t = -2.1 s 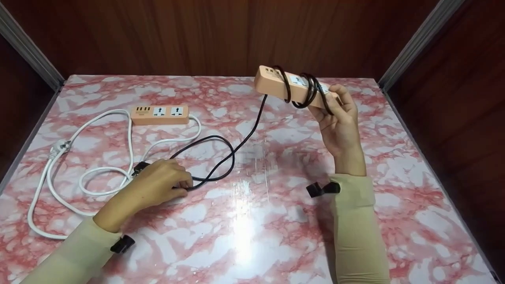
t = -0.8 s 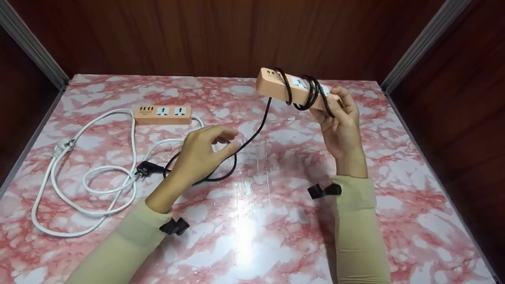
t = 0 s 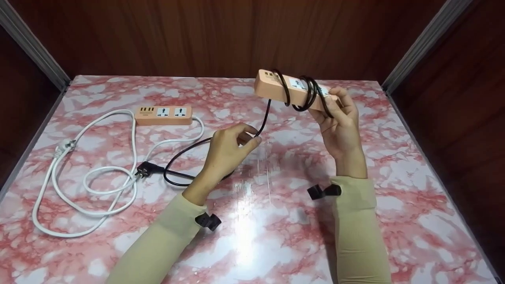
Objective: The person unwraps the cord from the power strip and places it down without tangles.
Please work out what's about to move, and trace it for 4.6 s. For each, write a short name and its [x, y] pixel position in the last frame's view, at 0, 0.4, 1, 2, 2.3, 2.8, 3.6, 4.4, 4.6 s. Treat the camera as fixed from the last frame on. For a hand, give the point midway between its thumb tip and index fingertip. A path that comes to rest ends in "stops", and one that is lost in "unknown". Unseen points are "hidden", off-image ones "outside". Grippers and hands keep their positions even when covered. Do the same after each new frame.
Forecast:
peach power strip with black cord: [296, 91] [297, 90] [295, 92] [289, 97] [288, 99] [286, 98] [290, 96] [284, 96] [283, 96]
left hand: [263, 133] [259, 132] [253, 129] [236, 104] [233, 103] [233, 120] [220, 165] [185, 172] [188, 172]
right hand: [331, 92] [332, 92] [332, 94] [324, 96] [320, 97] [319, 96] [323, 95] [318, 96] [317, 96]

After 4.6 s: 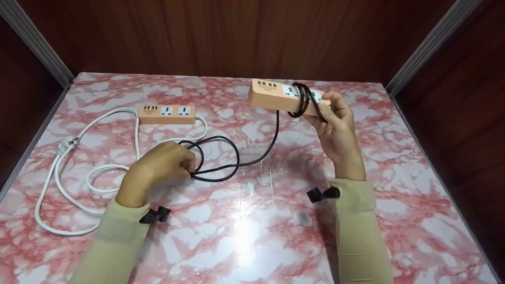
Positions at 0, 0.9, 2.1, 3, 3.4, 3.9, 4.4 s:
left hand: [192, 171] [206, 164] [282, 158] [262, 145] [252, 121] [243, 81] [247, 70]

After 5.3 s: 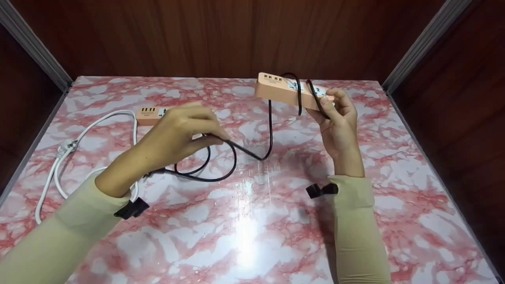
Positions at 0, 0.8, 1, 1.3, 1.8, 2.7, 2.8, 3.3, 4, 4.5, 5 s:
left hand: [229, 139] [207, 186] [207, 192] [205, 193] [208, 180] [254, 146] [258, 145] [269, 145] [264, 143] [250, 124] [238, 96]

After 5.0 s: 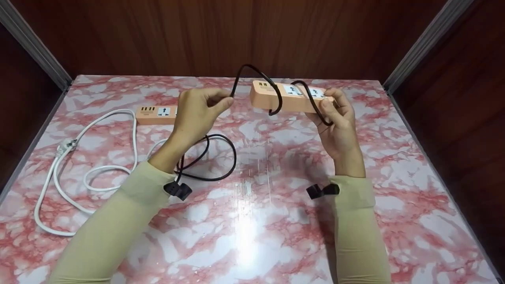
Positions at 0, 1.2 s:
left hand: [238, 95] [229, 60]

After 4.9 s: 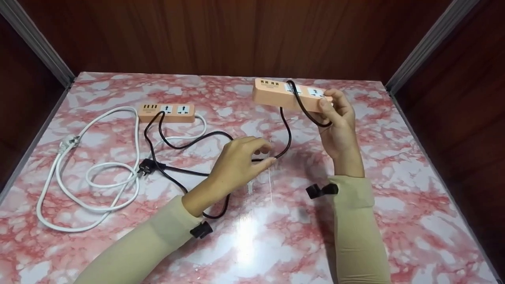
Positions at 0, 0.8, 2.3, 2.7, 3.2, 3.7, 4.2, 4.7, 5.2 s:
peach power strip with black cord: [292, 95] [291, 95] [296, 98] [294, 100] [294, 101] [302, 98] [307, 104] [301, 108] [296, 112]
left hand: [279, 153] [291, 149] [260, 111] [252, 96] [246, 82] [250, 96] [249, 131] [246, 157] [247, 170]
right hand: [326, 93] [325, 94] [332, 94] [330, 95] [327, 97] [333, 97] [331, 101] [322, 106] [316, 109]

